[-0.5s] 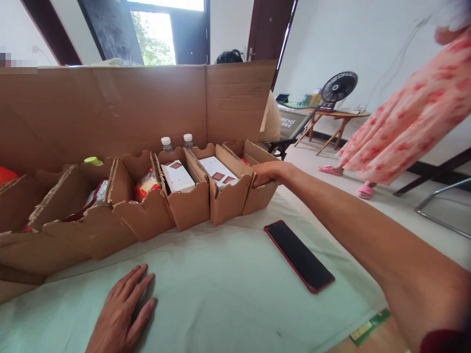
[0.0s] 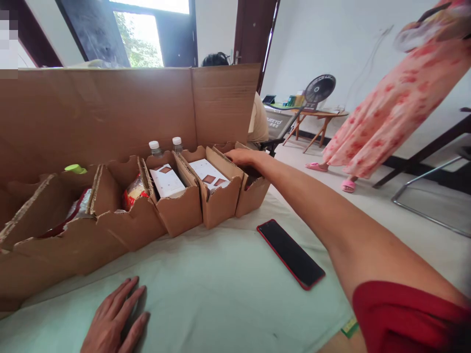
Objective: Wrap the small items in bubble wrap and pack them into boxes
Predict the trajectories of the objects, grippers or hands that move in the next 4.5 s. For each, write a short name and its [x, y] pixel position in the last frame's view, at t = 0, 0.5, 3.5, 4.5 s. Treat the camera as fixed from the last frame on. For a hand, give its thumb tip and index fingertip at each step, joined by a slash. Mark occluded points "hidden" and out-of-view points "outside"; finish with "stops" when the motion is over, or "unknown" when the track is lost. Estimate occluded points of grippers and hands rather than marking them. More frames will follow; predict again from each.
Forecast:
bubble wrap sheet: hidden hidden [121, 345] outside
bubble wrap sheet: hidden hidden [212, 188] outside
open cardboard box: [249, 182] [250, 184] [225, 192] [225, 192]
left hand: [143, 316]/[145, 288] [143, 317]/[146, 288] [71, 342]/[93, 308] outside
right hand: [221, 168]/[222, 166] [222, 159]/[223, 156] [205, 171]/[220, 177] outside

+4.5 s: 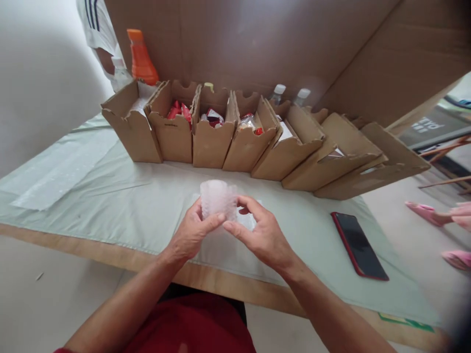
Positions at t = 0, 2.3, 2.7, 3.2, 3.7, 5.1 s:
bubble wrap sheet: [219, 201] [226, 210] stops
bubble wrap sheet: hidden hidden hidden [285, 145] [304, 150] [273, 221]
open cardboard box with white cartons: [288, 144] [282, 150] [289, 146] [286, 150] [290, 164] [287, 150]
left hand: [227, 212]/[224, 198] [227, 237]/[235, 223] [227, 236]/[234, 224] [227, 235]/[233, 223] [226, 234]/[232, 222] [270, 211]/[266, 203]
right hand: [223, 223]/[227, 202] [280, 149]/[285, 149] [306, 137]/[295, 142] [284, 146]/[285, 150] [317, 130]/[309, 141] [297, 216]/[295, 215]

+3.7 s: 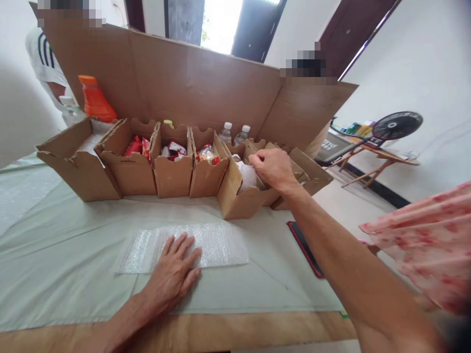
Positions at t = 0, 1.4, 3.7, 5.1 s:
bubble wrap sheet: [248, 175] [233, 245] [179, 231] [179, 231]
bubble wrap sheet: hidden hidden [203, 157] [234, 241]
open cardboard box with white cartons: [241, 186] [239, 171] stops
left hand: [194, 268]/[200, 252] [223, 239]/[225, 227] [190, 273]/[191, 246] [176, 308]/[177, 306]
right hand: [253, 159]/[250, 167] [251, 235]/[250, 234] [205, 147]/[203, 147] [244, 215]/[242, 216]

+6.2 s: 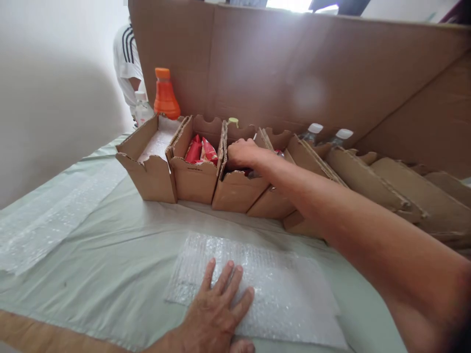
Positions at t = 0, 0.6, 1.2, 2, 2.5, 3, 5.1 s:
bubble wrap sheet: hidden [256, 242] [279, 311] [268, 291] [258, 283] stops
left hand: [254, 352]/[253, 292] [253, 336]/[237, 256] [233, 330]/[223, 265] [207, 258]/[209, 246] [256, 337]/[251, 279] [257, 329]/[251, 274] unknown
right hand: [225, 166]/[225, 163] [281, 281]/[278, 280] [342, 329]/[331, 326] [329, 292]/[324, 271] [265, 157]/[250, 147] [205, 154]/[200, 157] outside/[301, 352]

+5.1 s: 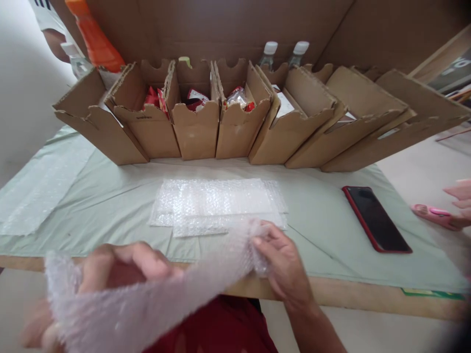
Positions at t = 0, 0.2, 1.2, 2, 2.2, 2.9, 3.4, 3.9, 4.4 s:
bubble wrap sheet: [158, 299] [200, 238] [232, 209] [241, 201] [241, 201] [241, 201] [241, 201] hidden hidden
bubble wrap sheet: [104, 93] [104, 93] [104, 93] [98, 84] [99, 93] [201, 252] [241, 238] [223, 208] [220, 209]
right hand: [248, 235]/[248, 225] [290, 218]/[286, 218] [243, 210]/[238, 195] [112, 116]/[105, 116] [86, 78]/[88, 82] [223, 300]/[218, 240] [283, 208]/[276, 205] [248, 214]/[248, 192] [228, 227]/[224, 206]

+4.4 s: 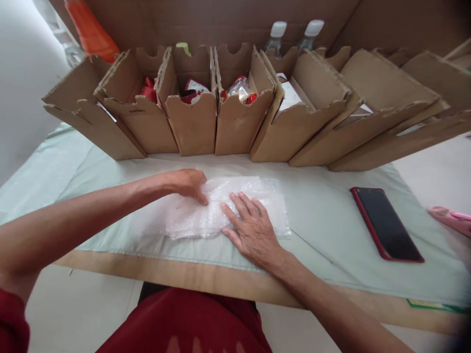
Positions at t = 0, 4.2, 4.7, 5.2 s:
open cardboard box: [419, 118] [419, 118] [419, 118] [447, 145]
right hand: [224, 226]/[221, 205] [181, 201]/[175, 189] [450, 126]/[465, 84] outside/[464, 166]

